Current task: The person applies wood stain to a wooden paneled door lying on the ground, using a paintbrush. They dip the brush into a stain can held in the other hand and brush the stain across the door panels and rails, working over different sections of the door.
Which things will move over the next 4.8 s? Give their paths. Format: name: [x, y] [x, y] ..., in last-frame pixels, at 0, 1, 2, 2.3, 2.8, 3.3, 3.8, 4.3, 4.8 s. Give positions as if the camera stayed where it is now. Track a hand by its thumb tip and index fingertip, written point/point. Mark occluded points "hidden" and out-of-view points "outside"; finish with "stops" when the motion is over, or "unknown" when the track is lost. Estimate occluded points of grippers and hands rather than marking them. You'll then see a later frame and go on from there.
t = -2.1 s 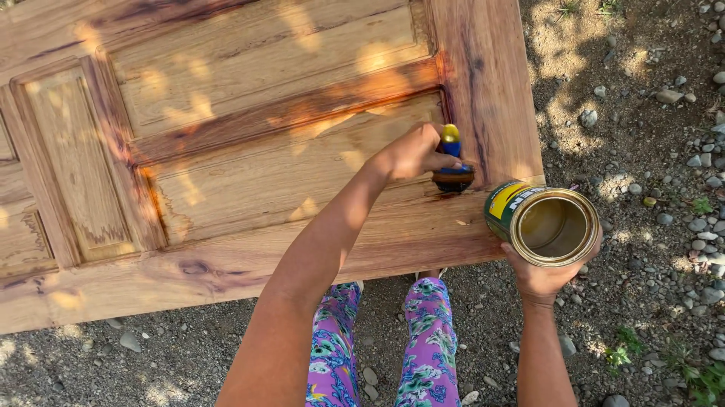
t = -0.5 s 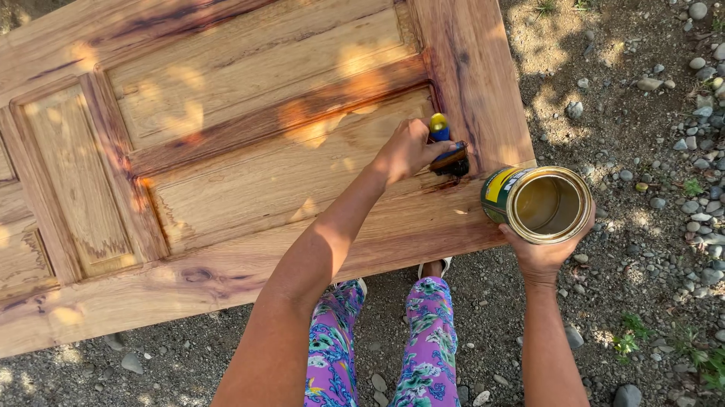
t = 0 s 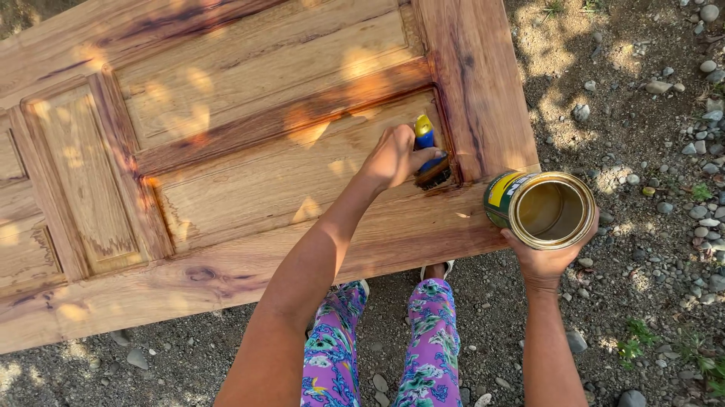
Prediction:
blue and yellow paintbrush: [428, 157] [413, 155] [279, 201] [374, 186] [363, 192] [347, 194] [352, 204] [414, 181] [463, 209]
left hand: [438, 152]/[423, 155] [424, 137]/[417, 132] [292, 195]/[290, 188] [383, 183]/[378, 172] [364, 185]/[359, 180] [355, 189]/[351, 186] [347, 212]/[348, 208] [421, 187]/[415, 186] [467, 223]/[466, 211]

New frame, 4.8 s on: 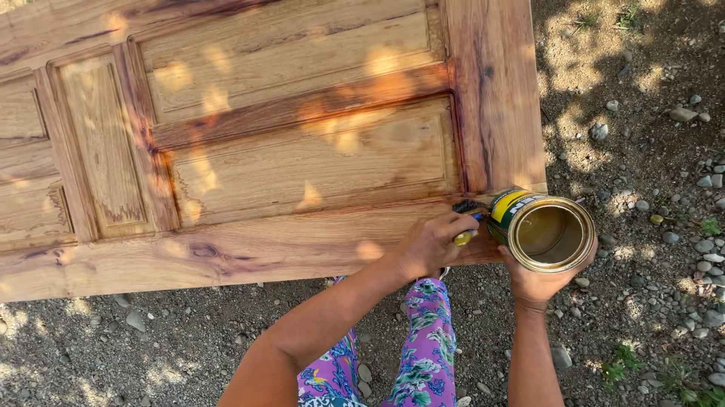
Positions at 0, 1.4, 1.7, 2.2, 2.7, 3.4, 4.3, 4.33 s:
blue and yellow paintbrush: [470, 218] [424, 109] [417, 111] [421, 140] [307, 148] [430, 118] [410, 173] [432, 175]
green and yellow stain can: [543, 230] [538, 231] [537, 231] [541, 238] [548, 239] [551, 243] [556, 244] [557, 244]
left hand: [472, 232]/[472, 220] [424, 102]/[421, 111] [415, 103]/[413, 112] [426, 143]/[427, 132] [311, 149]/[308, 144] [431, 118]/[431, 118] [419, 185]/[415, 171] [448, 186]/[443, 178]
right hand: [503, 249]/[590, 235] [500, 251]/[581, 236] [496, 251]/[582, 235] [501, 256]/[583, 243] [506, 257]/[591, 248] [510, 259]/[589, 250] [516, 257]/[599, 252] [516, 257]/[598, 252]

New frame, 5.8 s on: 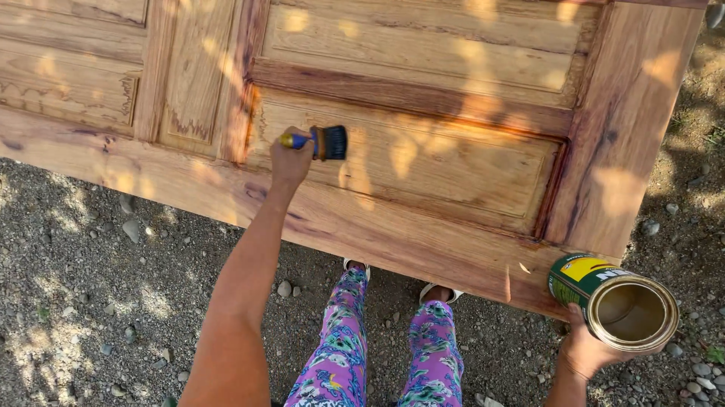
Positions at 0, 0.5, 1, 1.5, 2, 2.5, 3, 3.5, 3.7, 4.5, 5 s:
blue and yellow paintbrush: [314, 142] [363, 176] [482, 274] [576, 378] [556, 349] [541, 346] [531, 346] [528, 354] [526, 358] [343, 198] [231, 155]
green and yellow stain can: [614, 303] [581, 294] [555, 323] [550, 335] [550, 348] [537, 336] [535, 334] [537, 335] [537, 333] [539, 332] [542, 339]
left hand: [313, 141]/[310, 140] [364, 181]/[364, 173] [490, 280]/[492, 268] [577, 393]/[574, 374] [559, 360]/[555, 347] [545, 358]/[541, 345] [535, 355]/[530, 344] [532, 359]/[528, 350] [531, 362]/[528, 353] [329, 194]/[330, 190] [230, 150]/[225, 149]
right hand: [571, 307]/[659, 332] [547, 294]/[626, 322] [510, 311]/[594, 349] [511, 323]/[596, 354] [493, 336]/[599, 368] [490, 331]/[587, 352] [488, 328]/[581, 347] [500, 324]/[583, 345] [500, 326]/[582, 343] [500, 330]/[579, 353] [506, 336]/[576, 352]

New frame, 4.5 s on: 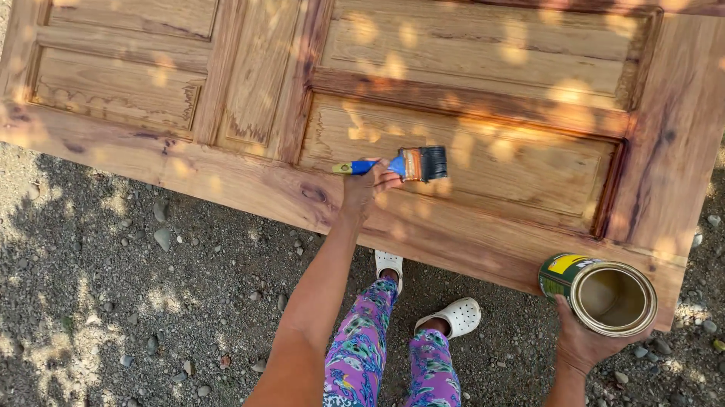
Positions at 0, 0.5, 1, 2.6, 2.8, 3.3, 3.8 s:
blue and yellow paintbrush: [397, 166] [286, 129] [449, 162] [331, 102] [381, 102] [352, 103] [308, 103]
green and yellow stain can: [599, 293] [606, 294] [603, 300] [629, 313] [624, 302] [630, 303] hidden
left hand: [384, 161]/[383, 160] [286, 124]/[281, 123] [444, 170]/[461, 159] [335, 109]/[335, 95] [386, 114]/[386, 105] [354, 103]/[355, 93] [311, 104]/[306, 103]
right hand: [556, 294]/[645, 309] [566, 296]/[645, 302] [566, 302]/[632, 301] [596, 313]/[614, 312] [590, 307]/[614, 304] [597, 308]/[624, 305] unknown

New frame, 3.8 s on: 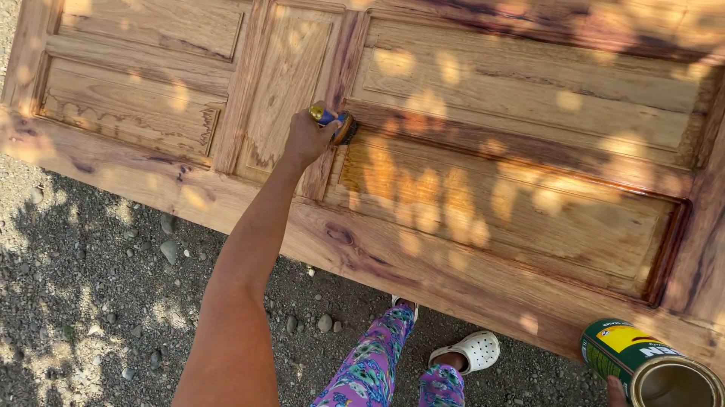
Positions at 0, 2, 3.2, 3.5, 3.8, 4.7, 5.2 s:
blue and yellow paintbrush: [335, 123] [329, 148] [330, 143] [336, 155] [333, 155] [357, 135] [344, 161]
left hand: [339, 125]/[334, 124] [334, 151]/[328, 149] [332, 147]/[323, 141] [337, 153]/[326, 143] [337, 151]/[333, 137] [350, 143]/[346, 142] [353, 150]/[345, 143]

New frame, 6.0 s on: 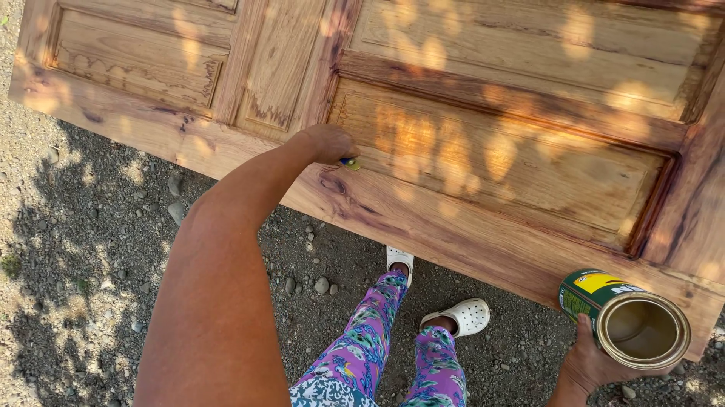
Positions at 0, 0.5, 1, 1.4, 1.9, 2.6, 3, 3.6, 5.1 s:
blue and yellow paintbrush: [347, 162] [330, 120] [322, 121] [322, 121] [358, 135] [337, 147] [352, 151] [336, 145] [460, 216]
green and yellow stain can: [626, 320] [630, 324] [644, 326] [643, 327] [637, 326] [636, 323] [638, 330] stops
left hand: [345, 159]/[346, 154] [340, 119]/[329, 114] [328, 108]/[319, 110] [322, 104]/[315, 110] [358, 135]/[358, 130] [353, 151]/[346, 147] [356, 147]/[356, 138] [338, 144]/[332, 147] [456, 215]/[459, 210]
right hand: [579, 312]/[674, 346] [582, 317]/[677, 351] [596, 323]/[671, 336] [598, 326]/[675, 335] [591, 327]/[672, 340] [588, 322]/[682, 357] [588, 325]/[677, 357] [592, 332]/[678, 357] [590, 331]/[686, 369]

